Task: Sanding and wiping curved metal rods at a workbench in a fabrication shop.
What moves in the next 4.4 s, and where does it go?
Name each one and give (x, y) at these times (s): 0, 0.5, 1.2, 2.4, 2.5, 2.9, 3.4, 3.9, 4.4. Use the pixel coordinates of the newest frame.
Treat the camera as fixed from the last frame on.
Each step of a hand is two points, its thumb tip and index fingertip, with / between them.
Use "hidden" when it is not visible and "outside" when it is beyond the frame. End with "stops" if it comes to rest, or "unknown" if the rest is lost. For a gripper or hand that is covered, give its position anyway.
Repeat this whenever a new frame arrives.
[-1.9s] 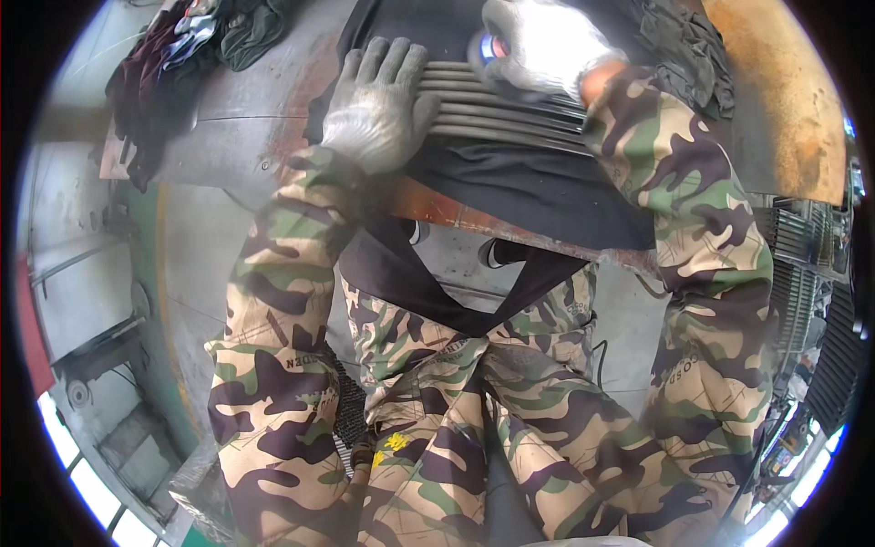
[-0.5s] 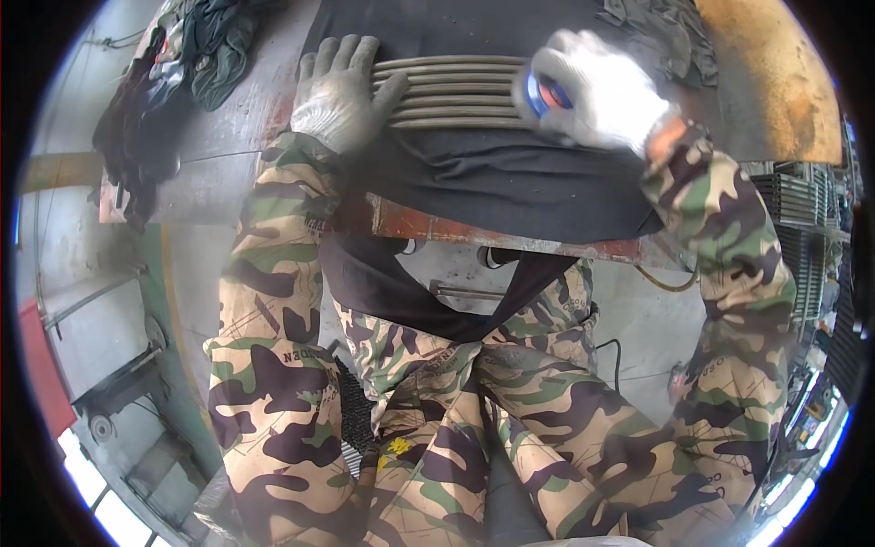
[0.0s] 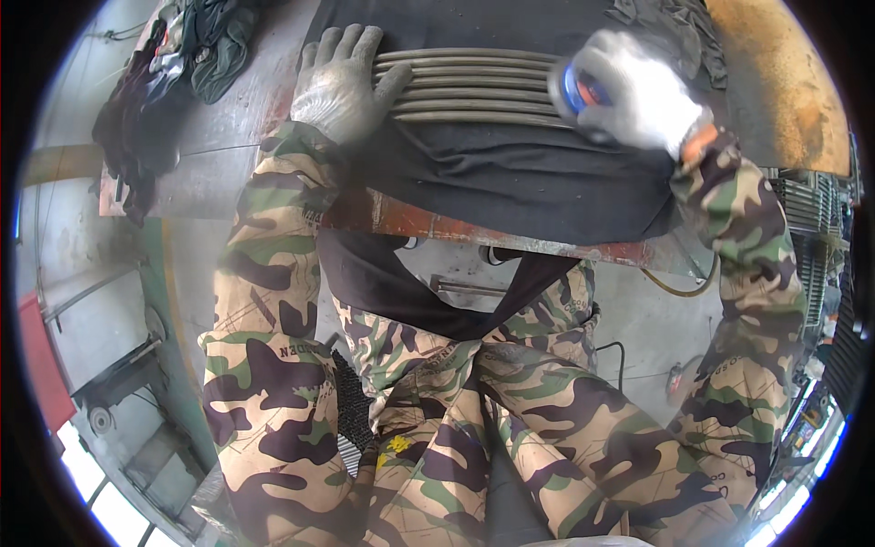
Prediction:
blue and orange pneumatic sander: (580, 90) (587, 93) (570, 111) (521, 68) (518, 66) (453, 64) (448, 48) (455, 48) (436, 54)
row of metal rods: (468, 86) (467, 88) (458, 104) (452, 83) (453, 79) (429, 79) (433, 81) (442, 93) (457, 100)
left hand: (398, 66)/(374, 23) (399, 73)/(372, 31) (399, 98)/(374, 56) (404, 67)/(381, 37) (406, 59)/(383, 30) (393, 59)/(375, 29) (386, 61)/(375, 31) (383, 73)/(378, 43) (389, 70)/(385, 36)
right hand: (591, 110)/(583, 64) (602, 116)/(590, 72) (586, 140)/(573, 92) (526, 95)/(524, 48) (523, 93)/(520, 46) (461, 88)/(455, 42) (449, 54)/(448, 25) (454, 49)/(461, 28) (450, 39)/(452, 29)

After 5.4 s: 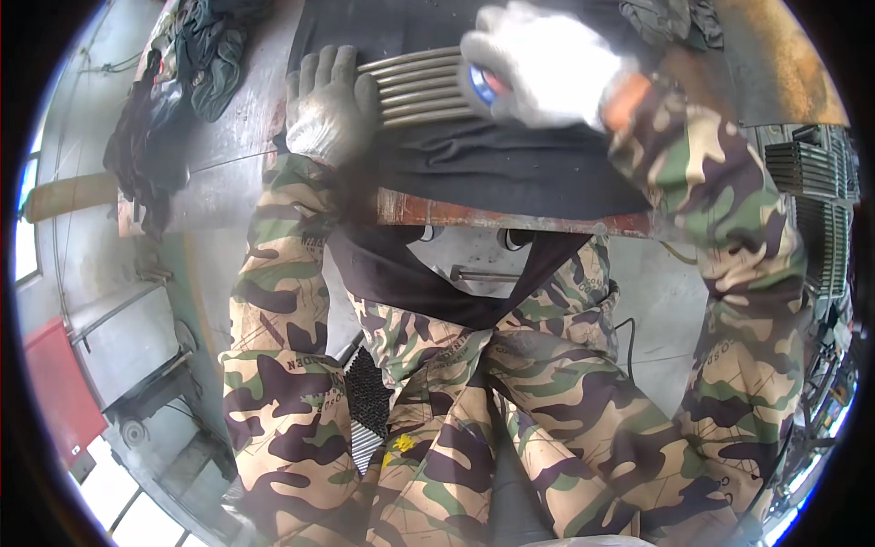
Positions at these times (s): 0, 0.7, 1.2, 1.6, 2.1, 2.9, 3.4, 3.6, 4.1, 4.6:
blue and orange pneumatic sander: (485, 85) (530, 64) (473, 89) (386, 109) (483, 19) (728, 94) (735, 124) stops
row of metal rods: (448, 85) (454, 91) (446, 100) (418, 109) (460, 84) (464, 80) (460, 82) (452, 95) (444, 79) (450, 77)
left hand: (366, 79)/(349, 49) (370, 93)/(349, 60) (377, 105)/(354, 69) (381, 114)/(359, 73) (383, 84)/(366, 55) (360, 81)/(343, 56) (385, 102)/(348, 58) (391, 134)/(357, 71) (395, 108)/(350, 40) (383, 130)/(352, 52)
right hand: (505, 78)/(499, 50) (555, 81)/(547, 42) (516, 96)/(510, 64) (440, 96)/(437, 70) (511, 29)/(510, 6) (720, 80)/(730, 78) (580, 80)/(589, 31) (539, 90)/(550, 42) (537, 68)/(535, 20) (526, 62)/(525, 19)

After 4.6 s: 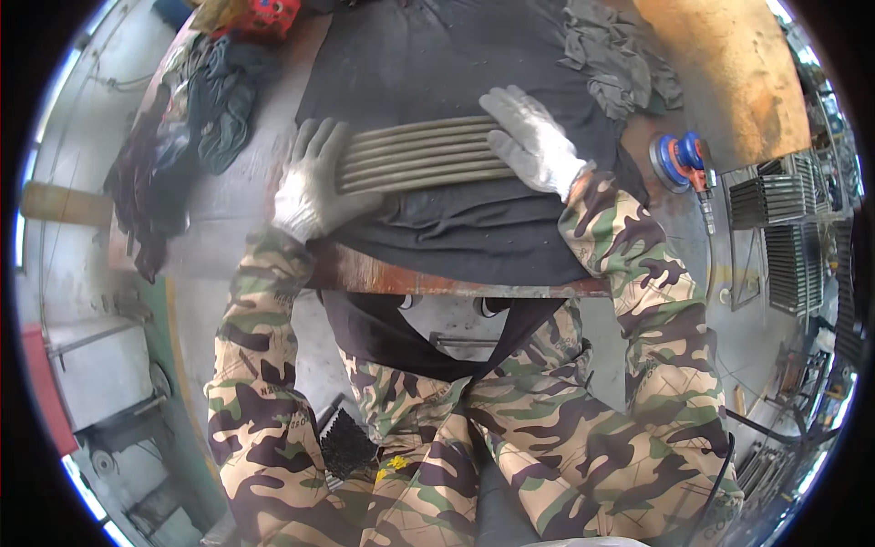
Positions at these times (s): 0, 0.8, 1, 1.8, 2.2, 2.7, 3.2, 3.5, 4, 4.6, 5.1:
row of metal rods: (427, 153) (428, 160) (433, 156) (418, 158) (400, 159) (442, 143) (420, 165) (452, 148) (408, 165) (450, 141) (433, 167)
green scouring pad: hidden hidden (693, 112) (600, 169) (484, 159) (500, 160) (516, 162) (514, 165) (511, 170) (540, 157) (563, 147)
left hand: (367, 198)/(346, 125) (359, 204)/(330, 134) (369, 195)/(345, 132) (368, 196)/(338, 128) (375, 195)/(343, 126) (349, 159)/(330, 114) (365, 181)/(334, 128) (350, 175)/(326, 121) (375, 171)/(330, 121) (343, 174)/(320, 119) (364, 189)/(334, 141)
right hand: (490, 138)/(490, 100) (644, 99)/(649, 90) (694, 98)/(698, 93) (583, 148)/(570, 126) (480, 151)/(462, 126) (351, 193)/(348, 134) (507, 180)/(495, 109) (350, 209)/(334, 143) (501, 192)/(478, 112) (365, 196)/(348, 147) (555, 169)/(533, 99)

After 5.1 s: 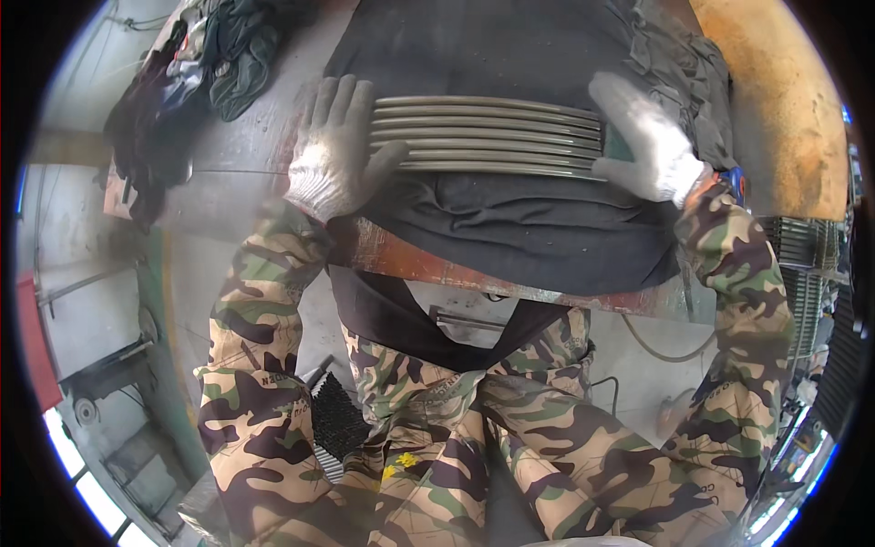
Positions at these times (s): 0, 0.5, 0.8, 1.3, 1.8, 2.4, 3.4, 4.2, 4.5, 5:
row of metal rods: (476, 134) (501, 113) (427, 138) (451, 137) (452, 139) (474, 134) (465, 130) (457, 134) stops
green scouring pad: (617, 141) (526, 143) (463, 149) (500, 140) (533, 133) (585, 120) (557, 144) (539, 140) (486, 138) (523, 134)
left hand: (395, 147)/(367, 89) (420, 158)/(358, 86) (407, 168)/(358, 92) (430, 166)/(379, 98) (412, 165)/(363, 97) (417, 142)/(377, 86) (416, 137)/(374, 84) (408, 140)/(370, 86) (414, 134)/(375, 83) (414, 128)/(373, 78)
right hand: (603, 161)/(595, 83) (390, 181)/(369, 95) (447, 170)/(426, 87) (481, 159)/(478, 87) (513, 151)/(509, 81) (576, 74)/(596, 90) (543, 158)/(561, 136) (528, 147)/(536, 134) (484, 149)/(494, 136) (506, 144)/(525, 129)

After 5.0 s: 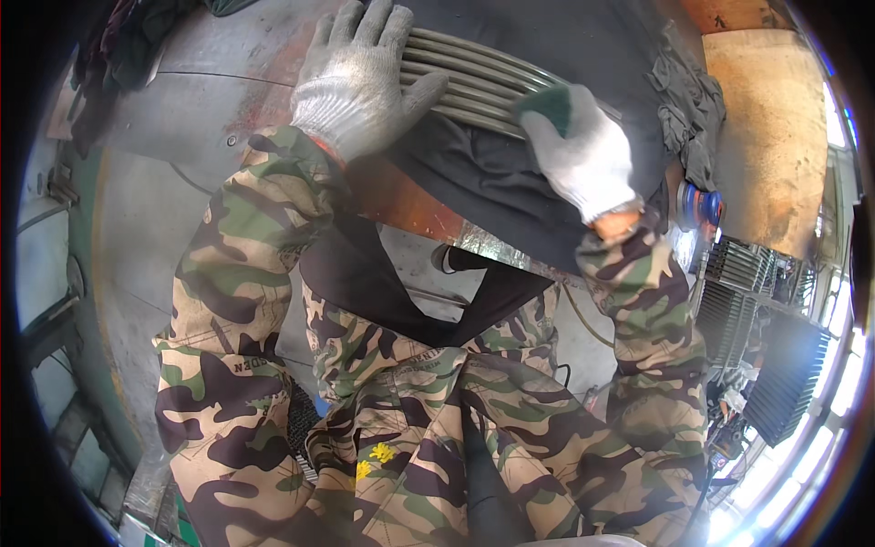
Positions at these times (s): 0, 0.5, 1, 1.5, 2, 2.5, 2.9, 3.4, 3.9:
row of metal rods: (479, 82) (485, 90) (483, 90) (493, 99) (531, 111) (486, 99) (471, 109) (518, 107) (494, 110)
green scouring pad: (547, 108) (571, 126) (563, 122) (611, 137) (577, 108) (538, 80) (526, 79) (543, 79) (560, 78)
left hand: (431, 72)/(406, 6) (429, 80)/(405, 15) (418, 79)/(399, 16) (411, 83)/(404, 24) (388, 93)/(387, 43) (415, 81)/(416, 46) (402, 100)/(401, 43) (409, 97)/(406, 40) (406, 98)/(411, 38)
right hand: (529, 113)/(547, 104) (556, 124)/(566, 119) (546, 124)/(558, 117) (599, 135)/(619, 118) (431, 73)/(438, 67) (540, 88)/(546, 58) (528, 90)/(531, 60) (412, 57)/(407, 31) (557, 85)/(564, 60)

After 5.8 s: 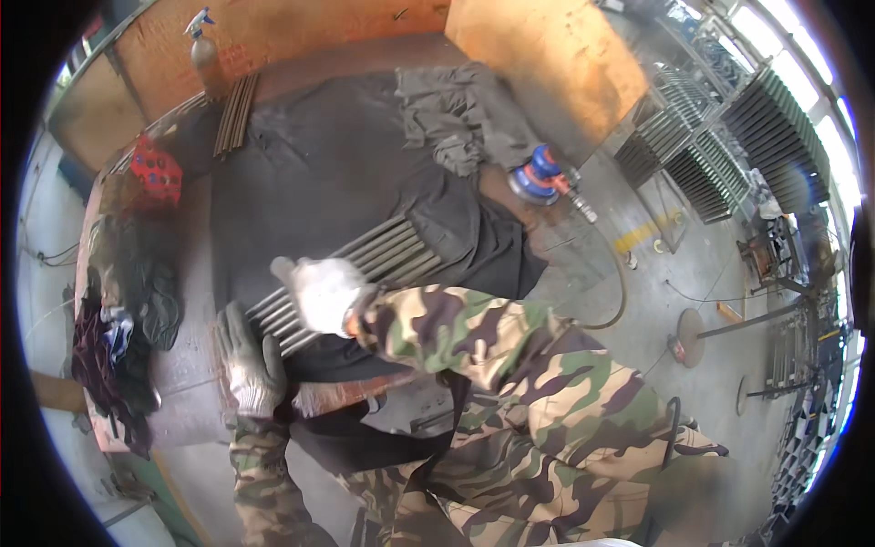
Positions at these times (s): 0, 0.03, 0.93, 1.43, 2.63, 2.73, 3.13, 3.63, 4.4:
row of metal rods: (362, 267) (353, 273) (323, 294) (357, 268) (332, 279) (330, 281) (347, 259) (325, 291) (337, 282)
green scouring pad: hidden hidden (323, 256) hidden (419, 209) (413, 210) (378, 241) (334, 283) (430, 194)
left hand: (270, 341)/(236, 308) (266, 343)/(234, 310) (279, 319)/(245, 290) (273, 324)/(243, 293) (260, 317)/(239, 294) (260, 318)/(243, 298) (264, 318)/(239, 290) (263, 324)/(238, 294) (260, 332)/(235, 303)
right hand: (302, 295)/(296, 281) (287, 306)/(281, 291) (329, 256)/(321, 235) (278, 298)/(273, 284) (414, 212)/(409, 187) (409, 215)/(403, 190) (303, 306)/(294, 296) (341, 280)/(330, 263) (430, 200)/(447, 166)

